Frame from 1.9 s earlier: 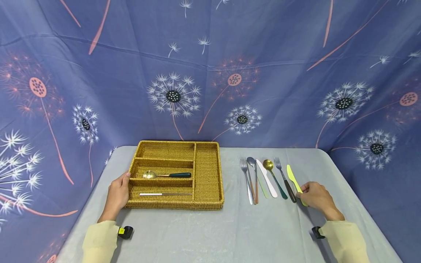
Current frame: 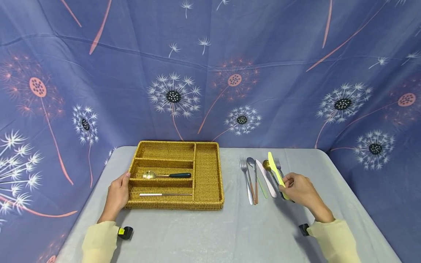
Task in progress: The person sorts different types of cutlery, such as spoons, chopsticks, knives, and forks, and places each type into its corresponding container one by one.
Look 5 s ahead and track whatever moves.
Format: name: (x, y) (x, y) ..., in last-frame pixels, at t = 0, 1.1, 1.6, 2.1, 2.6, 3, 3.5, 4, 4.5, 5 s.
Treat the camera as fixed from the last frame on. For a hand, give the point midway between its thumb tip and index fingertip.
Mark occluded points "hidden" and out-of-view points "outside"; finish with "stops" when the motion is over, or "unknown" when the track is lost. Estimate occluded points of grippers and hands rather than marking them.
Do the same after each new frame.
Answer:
yellow-green knife: (278, 175) (242, 169) (224, 169) (213, 167) (208, 169) (207, 170) (206, 171) (205, 175) stops
right hand: (287, 187) (250, 180) (232, 181) (220, 179) (215, 179) (214, 181) (214, 180) (213, 184) (210, 181) (222, 183)

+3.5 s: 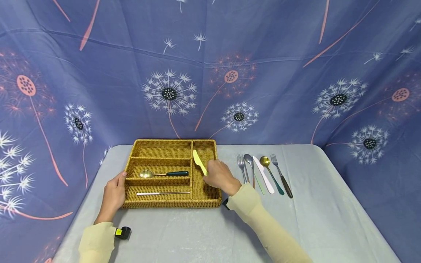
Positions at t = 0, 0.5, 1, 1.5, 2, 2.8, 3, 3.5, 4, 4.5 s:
right hand: (212, 178) (210, 182) (208, 179) (219, 180) (243, 192) (271, 192) (277, 184) (284, 169) (288, 175) (289, 181)

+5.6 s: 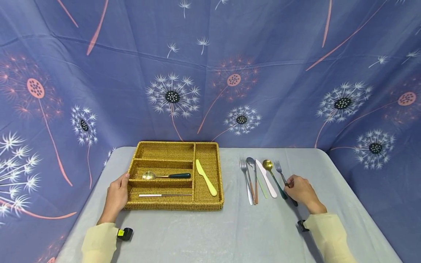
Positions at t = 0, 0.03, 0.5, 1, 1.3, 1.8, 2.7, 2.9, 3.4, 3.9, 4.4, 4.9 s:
fork with dark handle: (285, 183) (286, 183) (288, 186) (289, 188) (289, 188) (291, 189) (286, 185) (283, 183) (270, 176) (253, 170) (238, 167) (222, 162)
right hand: (294, 188) (294, 188) (296, 191) (297, 193) (297, 194) (298, 195) (293, 190) (291, 187) (277, 181) (260, 175) (244, 170) (230, 166)

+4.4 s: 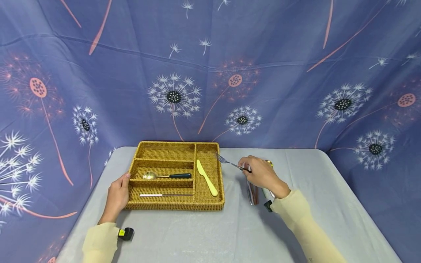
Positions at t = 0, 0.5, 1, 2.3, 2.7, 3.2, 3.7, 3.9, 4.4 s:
fork with dark handle: (239, 167) (224, 162) (209, 159) (171, 153) (169, 155) stops
right hand: (245, 170) (231, 166) (216, 162) (179, 154) (175, 153) stops

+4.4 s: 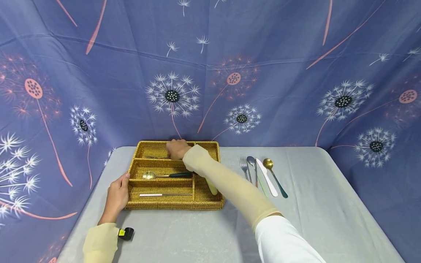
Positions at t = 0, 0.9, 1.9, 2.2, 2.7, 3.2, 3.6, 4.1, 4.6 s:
right hand: (175, 155) (194, 162) (244, 184) (259, 188) (284, 179) (283, 178) (282, 182) stops

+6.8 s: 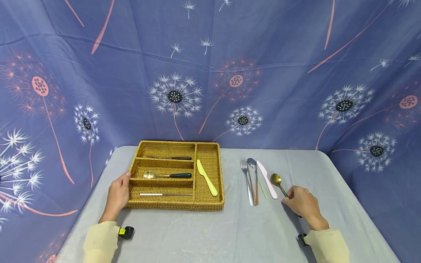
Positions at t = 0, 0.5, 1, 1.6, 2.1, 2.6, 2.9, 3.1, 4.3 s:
gold spoon with slim green handle: (287, 196) (288, 198) (284, 197) (272, 188) (251, 179) (231, 174) (219, 171) (212, 168) (165, 173)
right hand: (294, 202) (294, 204) (290, 203) (278, 194) (259, 185) (238, 179) (225, 175) (216, 172) (173, 170)

